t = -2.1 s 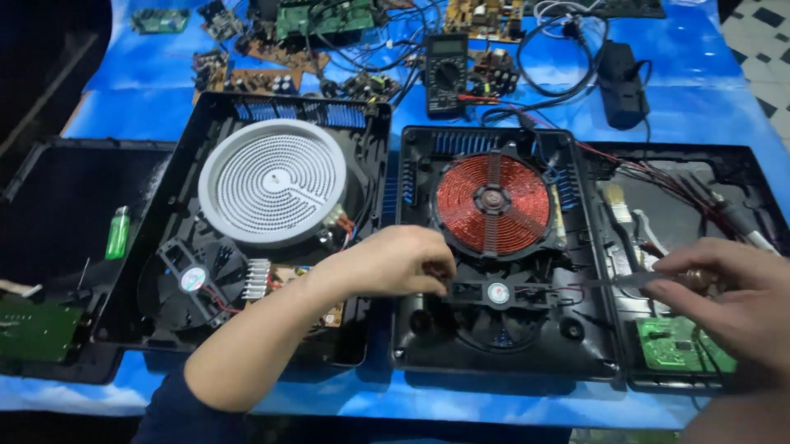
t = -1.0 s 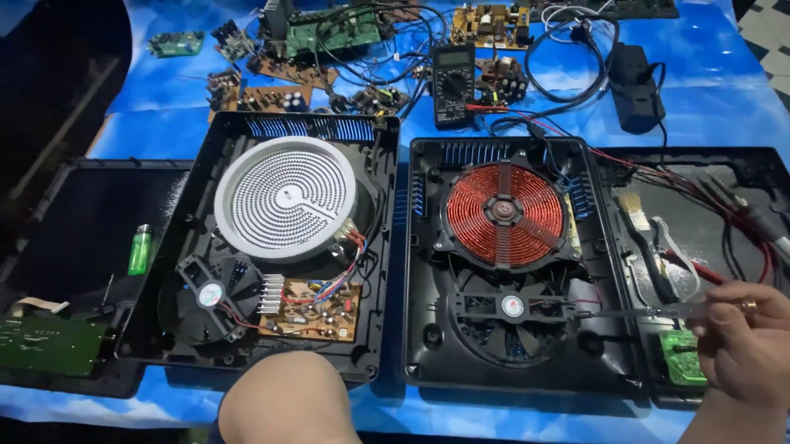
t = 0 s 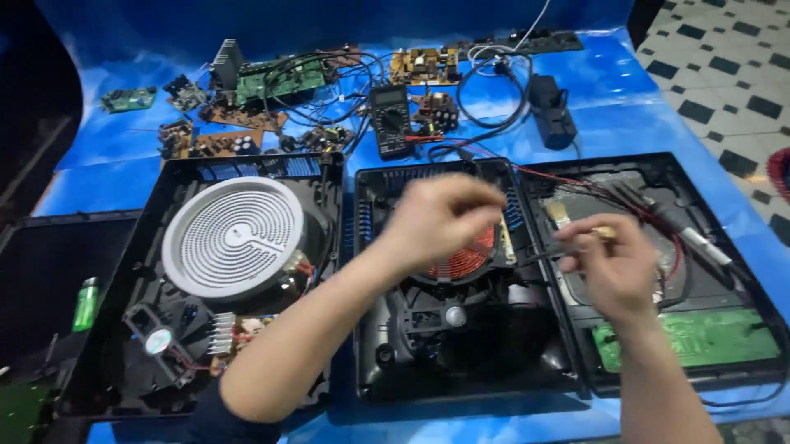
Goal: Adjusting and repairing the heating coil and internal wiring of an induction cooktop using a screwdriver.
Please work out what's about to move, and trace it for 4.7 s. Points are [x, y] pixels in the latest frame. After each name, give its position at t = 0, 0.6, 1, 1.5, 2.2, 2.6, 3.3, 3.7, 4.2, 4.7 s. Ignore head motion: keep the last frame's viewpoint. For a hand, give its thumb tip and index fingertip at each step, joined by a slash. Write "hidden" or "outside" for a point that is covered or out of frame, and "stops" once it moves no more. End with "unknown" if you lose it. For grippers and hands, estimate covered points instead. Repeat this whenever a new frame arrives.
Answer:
clear-handled screwdriver with brass cap: [570, 245] [547, 233] [547, 231] [537, 227] [540, 231] [529, 229] [531, 231] [526, 223] [532, 231] [532, 236]
left hand: [492, 204]/[500, 197] [533, 257]/[539, 236] [530, 254]/[535, 242] [534, 258]/[531, 250] [541, 252]/[538, 240] [540, 259]/[531, 254] [534, 262]/[534, 258] [541, 247]/[531, 236] [537, 254]/[545, 240] [539, 258]/[543, 249]
right hand: [582, 227]/[579, 228] [536, 219]/[538, 218] [540, 221]/[542, 217] [547, 186]/[540, 181] [540, 189]/[541, 178] [539, 233]/[531, 229] [547, 236]/[536, 232] [514, 207]/[516, 207] [541, 239]/[532, 246] [545, 247]/[539, 258]

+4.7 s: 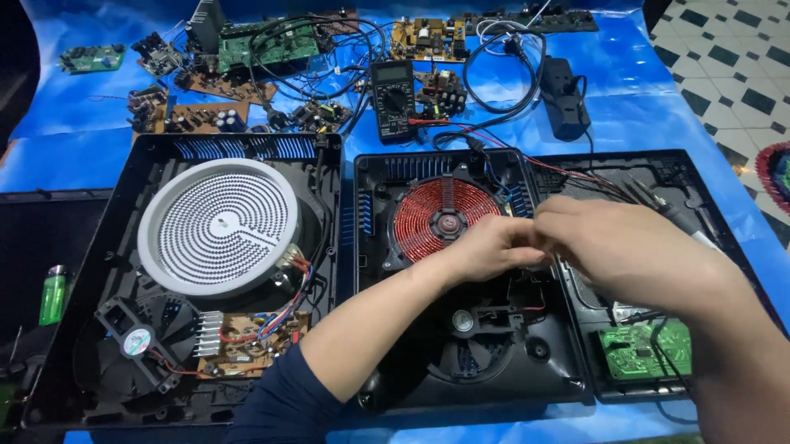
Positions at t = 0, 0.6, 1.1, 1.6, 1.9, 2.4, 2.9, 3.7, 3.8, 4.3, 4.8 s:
clear-handled screwdriver with brass cap: [546, 242] hidden hidden [574, 230] [574, 235] [574, 235] [555, 223] [551, 225] [569, 224] [595, 218] [638, 222]
left hand: [547, 262]/[551, 252] [557, 263]/[566, 240] [559, 258]/[573, 229] [557, 261]/[569, 241] [557, 265]/[572, 247] [558, 261]/[573, 241] [556, 252]/[559, 238] [535, 255]/[531, 232] [535, 266]/[540, 232] [520, 271]/[517, 262] [543, 246]/[530, 245]

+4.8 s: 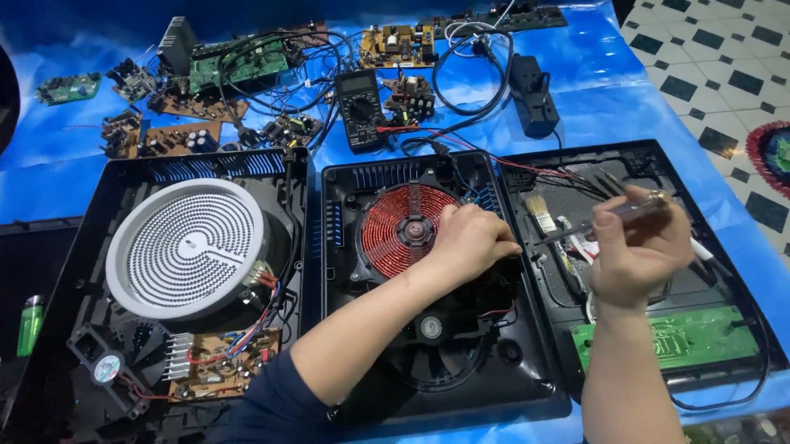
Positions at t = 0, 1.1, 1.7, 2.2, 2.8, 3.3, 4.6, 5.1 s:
clear-handled screwdriver with brass cap: [607, 221] [382, 231] [380, 234] [376, 234] [368, 229] [360, 238] [355, 232] [336, 239]
left hand: [521, 249]/[509, 249] [367, 243]/[373, 230] [366, 269]/[372, 254] [368, 269]/[372, 262] [368, 266]/[370, 259] [368, 264]/[370, 257] [373, 252]/[377, 245] [363, 254]/[361, 252]
right hand: [604, 207]/[623, 201] [376, 238]/[378, 221] [368, 239]/[377, 224] [366, 241]/[381, 224] [361, 234]/[371, 215] [356, 188]/[352, 210] [334, 206]/[338, 209] [319, 221]/[338, 225]

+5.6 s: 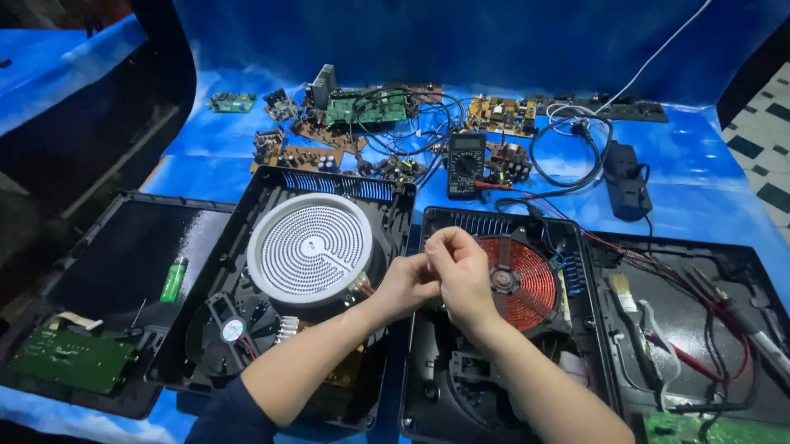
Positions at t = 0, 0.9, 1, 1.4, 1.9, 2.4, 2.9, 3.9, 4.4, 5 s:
clear-handled screwdriver with brass cap: [441, 274] [447, 270] [436, 280] [439, 263] [442, 269] [435, 279] [457, 259] [440, 268] [433, 270] [453, 255]
left hand: [460, 287]/[449, 282] [455, 295]/[454, 286] [454, 299]/[450, 287] [458, 285]/[452, 284] [457, 294]/[455, 297] [449, 297]/[440, 302] [460, 288]/[454, 289] [461, 292]/[452, 295] [457, 285]/[448, 286] [463, 282]/[463, 272]
right hand: [429, 240]/[427, 251] [443, 233]/[445, 240] [428, 250]/[433, 259] [415, 244]/[421, 240] [435, 270]/[443, 268] [423, 253]/[427, 259] [445, 231]/[445, 226] [424, 276]/[437, 276] [417, 248]/[426, 247] [448, 248]/[467, 253]

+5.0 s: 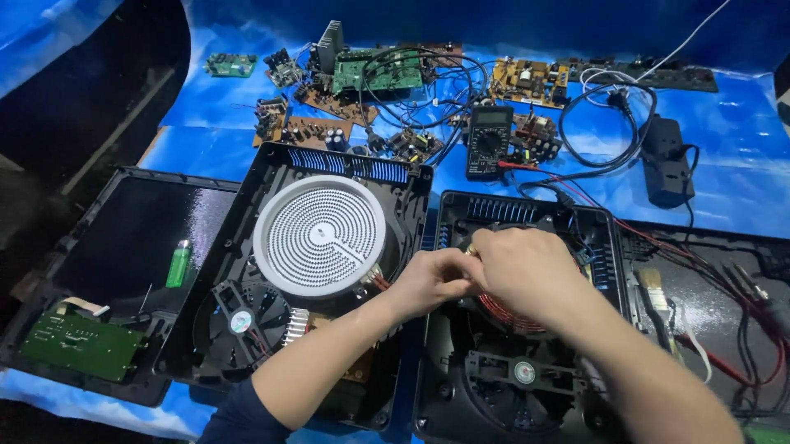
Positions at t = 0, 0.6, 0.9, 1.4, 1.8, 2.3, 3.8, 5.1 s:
clear-handled screwdriver with brass cap: [473, 259] [474, 270] [470, 273] [468, 275] [470, 274] [460, 275] [551, 283] [595, 192]
left hand: [482, 287]/[482, 277] [483, 295]/[477, 282] [482, 297]/[482, 287] [486, 303]/[481, 284] [481, 299]/[477, 287] [481, 303]/[475, 287] [447, 299]/[444, 289] [564, 204]/[576, 195]
right hand: [467, 252]/[488, 257] [477, 282]/[481, 279] [470, 284]/[467, 283] [473, 283]/[472, 263] [462, 293]/[471, 277] [455, 302]/[455, 278] [569, 302]/[552, 288] [594, 181]/[605, 170]

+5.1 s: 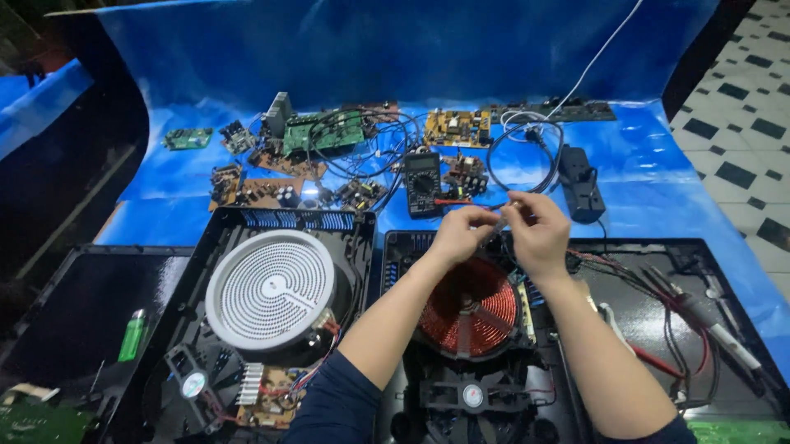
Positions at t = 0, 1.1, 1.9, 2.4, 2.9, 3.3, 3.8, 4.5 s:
clear-handled screwdriver with brass cap: [509, 213] [499, 207] [503, 209] [501, 209] [495, 206] [497, 203] [493, 205] [486, 205]
right hand: [506, 204]/[512, 194] [495, 199]/[494, 185] [498, 200]/[496, 186] [495, 199]/[496, 185] [482, 196]/[492, 186] [485, 194]/[490, 184] [481, 197]/[485, 187] [478, 176]/[474, 169]

